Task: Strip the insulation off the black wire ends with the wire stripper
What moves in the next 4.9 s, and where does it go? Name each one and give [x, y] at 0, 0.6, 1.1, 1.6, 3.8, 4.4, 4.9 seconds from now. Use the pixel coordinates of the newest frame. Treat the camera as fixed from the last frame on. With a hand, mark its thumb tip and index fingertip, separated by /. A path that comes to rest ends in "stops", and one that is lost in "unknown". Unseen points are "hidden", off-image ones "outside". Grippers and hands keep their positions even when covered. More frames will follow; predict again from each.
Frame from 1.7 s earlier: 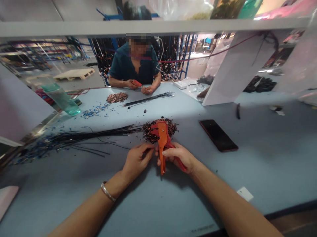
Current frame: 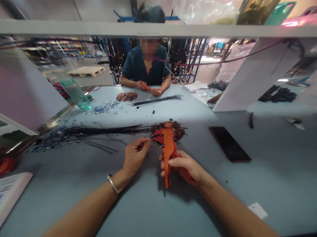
orange and red wire stripper: [169, 146] [167, 148] [167, 148] [168, 150] [184, 183] [199, 193] [198, 181]
orange and red wire stripper: [4, 165] [4, 165] [4, 165] [4, 165] [4, 163] [168, 158] [229, 150]
short black wire: [151, 140] [151, 138] [152, 140] [150, 146] [159, 158] stops
left hand: [150, 142]/[151, 142] [149, 140]/[150, 141] [150, 141]/[152, 141] [154, 145]/[156, 147] [25, 159]/[35, 148] [179, 160]/[174, 152] [192, 189]/[192, 160]
right hand: [169, 163]/[162, 159] [167, 166]/[161, 161] [167, 166]/[161, 162] [166, 166]/[161, 162] [191, 187]/[183, 172] [183, 199]/[178, 154] [219, 175]/[213, 150]

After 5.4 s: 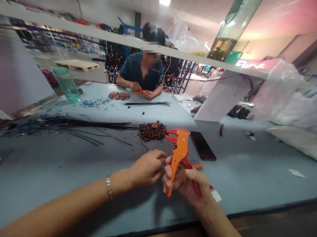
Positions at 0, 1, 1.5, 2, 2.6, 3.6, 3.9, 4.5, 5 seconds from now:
orange and red wire stripper: [180, 153] [179, 150] [156, 149] [146, 148] [141, 158] [143, 161] [143, 161] [145, 162] [146, 154]
short black wire: [144, 145] [143, 139] [129, 137] [131, 142] [129, 147] [127, 149] [127, 149] [129, 150] [128, 147]
left hand: [165, 171]/[171, 168] [138, 148]/[143, 148] [127, 139]/[129, 137] [130, 146]/[133, 138] [128, 146]/[131, 148] [128, 151]/[130, 154] [129, 150]/[131, 153] [131, 152]/[135, 153] [128, 147]/[132, 148]
right hand: [187, 172]/[171, 162] [179, 175]/[166, 159] [159, 173]/[150, 159] [155, 172]/[144, 162] [148, 186]/[141, 172] [146, 187]/[145, 180] [144, 186]/[146, 183] [143, 180]/[150, 184] [148, 179]/[145, 170]

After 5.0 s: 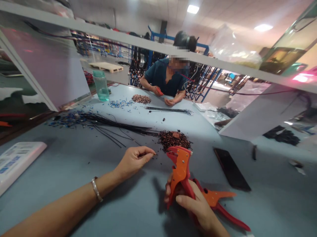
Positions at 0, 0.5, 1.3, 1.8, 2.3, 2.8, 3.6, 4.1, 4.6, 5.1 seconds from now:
orange and red wire stripper: [181, 170] [174, 175] [178, 175] [174, 177] [173, 178] [175, 179] [173, 178] [174, 176] [180, 173] [180, 173]
left hand: [153, 154]/[155, 155] [155, 157]/[154, 159] [156, 159]/[155, 161] [157, 159]/[155, 162] [156, 160]/[156, 163] [156, 161]/[156, 164] [157, 158]/[158, 163] [155, 158]/[158, 162] [156, 156]/[159, 161] [155, 162]/[159, 162]
right hand: [177, 198]/[170, 184] [174, 206]/[166, 192] [183, 204]/[168, 191] [177, 210]/[164, 193] [172, 207]/[165, 195] [170, 203]/[169, 202] [164, 199]/[165, 198] [167, 197]/[166, 193] [180, 190]/[174, 189] [184, 193]/[176, 191]

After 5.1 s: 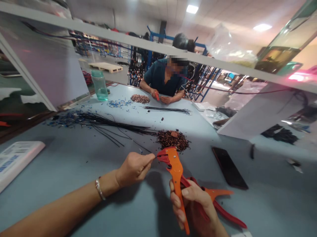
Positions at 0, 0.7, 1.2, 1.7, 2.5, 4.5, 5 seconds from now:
orange and red wire stripper: [176, 171] [176, 172] [172, 176] [172, 176] [172, 178] hidden [169, 177]
right hand: [180, 191]/[172, 189] [181, 201]/[169, 185] [176, 211]/[163, 190] [175, 211]/[163, 191] [167, 204]/[164, 193] unknown

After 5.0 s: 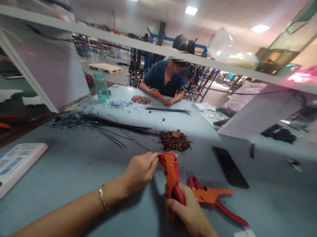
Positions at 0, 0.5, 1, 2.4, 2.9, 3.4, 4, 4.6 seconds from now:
orange and red wire stripper: [172, 177] [172, 178] [174, 179] [173, 183] [175, 180] [185, 172] [175, 176] [176, 175]
short black wire: [158, 156] [156, 162] [154, 164] [152, 166] [153, 163] [153, 159] [153, 156] [156, 157]
left hand: [159, 160]/[160, 164] [159, 164]/[156, 167] [164, 168]/[152, 170] [161, 172]/[149, 172] [156, 166]/[150, 172] [152, 159]/[147, 169] [155, 157]/[157, 160] [157, 158]/[160, 161]
right hand: [166, 199]/[168, 201] [168, 202]/[169, 199] [171, 205]/[168, 197] [165, 207]/[169, 210] [168, 206]/[168, 202] [183, 201]/[174, 185] [176, 211]/[165, 189] [176, 204]/[166, 185]

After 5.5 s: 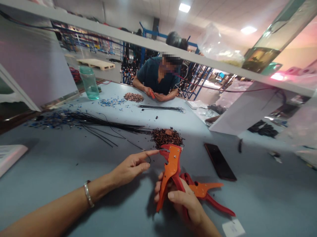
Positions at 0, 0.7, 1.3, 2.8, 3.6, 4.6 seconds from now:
orange and red wire stripper: [172, 169] [172, 167] [171, 169] [180, 164] [166, 172] [167, 169]
short black wire: [149, 158] [142, 151] [145, 162] [158, 163] [153, 164] [157, 166]
left hand: [150, 163]/[160, 156] [146, 152]/[151, 154] [150, 163]/[144, 177] [154, 164]/[157, 167] [154, 164]/[155, 168] [155, 167]/[160, 170]
right hand: [169, 196]/[161, 178] [168, 196]/[160, 175] [168, 199]/[161, 177] [174, 188]/[167, 165] [161, 197]/[156, 178] [164, 191]/[159, 178]

